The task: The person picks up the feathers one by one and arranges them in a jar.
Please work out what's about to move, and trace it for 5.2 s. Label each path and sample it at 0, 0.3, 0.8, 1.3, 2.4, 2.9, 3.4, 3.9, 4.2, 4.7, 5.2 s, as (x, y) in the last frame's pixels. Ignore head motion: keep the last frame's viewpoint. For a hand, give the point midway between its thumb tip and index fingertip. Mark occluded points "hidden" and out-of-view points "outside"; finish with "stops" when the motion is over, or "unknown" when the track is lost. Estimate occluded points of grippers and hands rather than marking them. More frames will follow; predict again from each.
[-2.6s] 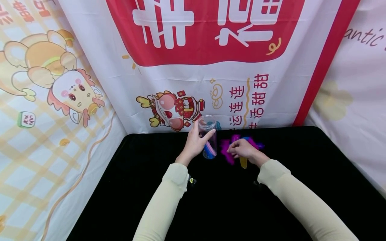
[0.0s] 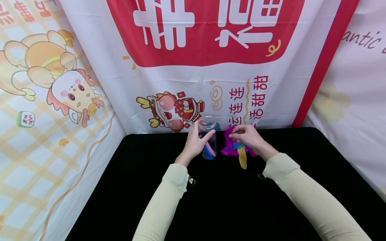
fluffy magenta feather: (229, 139) (230, 136) (231, 132) (231, 130) (228, 119) (227, 116) (226, 115) (223, 113) (223, 111) (220, 109) (216, 106)
right hand: (228, 136) (228, 133) (229, 130) (228, 127) (226, 117) (225, 115) (224, 113) (221, 112) (221, 110) (219, 106) (214, 104)

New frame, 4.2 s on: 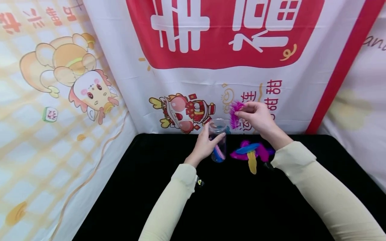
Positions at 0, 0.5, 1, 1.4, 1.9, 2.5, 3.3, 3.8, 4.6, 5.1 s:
fluffy magenta feather: (235, 114) (232, 112) (228, 109) (226, 111) (224, 115) (223, 120) (219, 125) (218, 129) (218, 152) (218, 152)
right hand: (233, 113) (231, 109) (227, 107) (224, 108) (222, 114) (222, 119) (219, 120) (219, 121) (223, 122) (228, 124)

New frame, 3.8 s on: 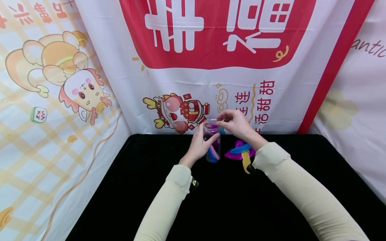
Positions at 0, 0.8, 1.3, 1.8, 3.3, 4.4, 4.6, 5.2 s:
fluffy magenta feather: (213, 129) (212, 152) stops
right hand: (214, 121) (218, 122) (222, 124) (225, 126) (238, 135) (248, 136) (250, 137) (253, 142)

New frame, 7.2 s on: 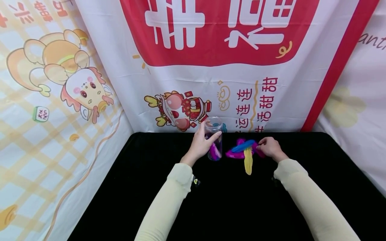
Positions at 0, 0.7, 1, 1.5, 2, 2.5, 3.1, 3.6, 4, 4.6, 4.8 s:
broad magenta feather: (259, 150) (258, 149) (259, 150) (260, 149) (261, 149) (262, 148) (263, 147) (261, 141) (260, 139) (258, 136) (258, 135)
right hand: (255, 146) (256, 146) (257, 144) (259, 143) (260, 144) (261, 144) (261, 143) (259, 138) (258, 135) (256, 132) (256, 130)

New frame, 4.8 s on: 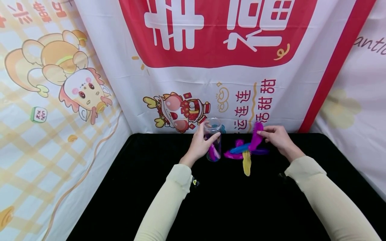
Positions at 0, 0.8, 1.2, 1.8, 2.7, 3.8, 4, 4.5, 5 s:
broad magenta feather: (257, 136) (256, 131) (255, 129) (251, 125) (246, 118) (238, 112) (237, 112) (233, 110) (227, 108)
right hand: (254, 131) (254, 125) (253, 122) (249, 119) (243, 113) (235, 107) (234, 107) (230, 105) (224, 103)

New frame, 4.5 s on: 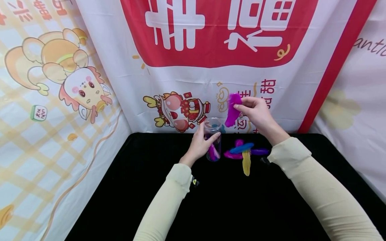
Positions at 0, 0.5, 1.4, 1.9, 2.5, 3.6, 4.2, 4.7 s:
broad magenta feather: (233, 110) (227, 108) (217, 114) (215, 119) (213, 149) stops
right hand: (231, 105) (225, 103) (215, 109) (212, 115) (211, 115) (219, 119) (225, 122) (229, 125)

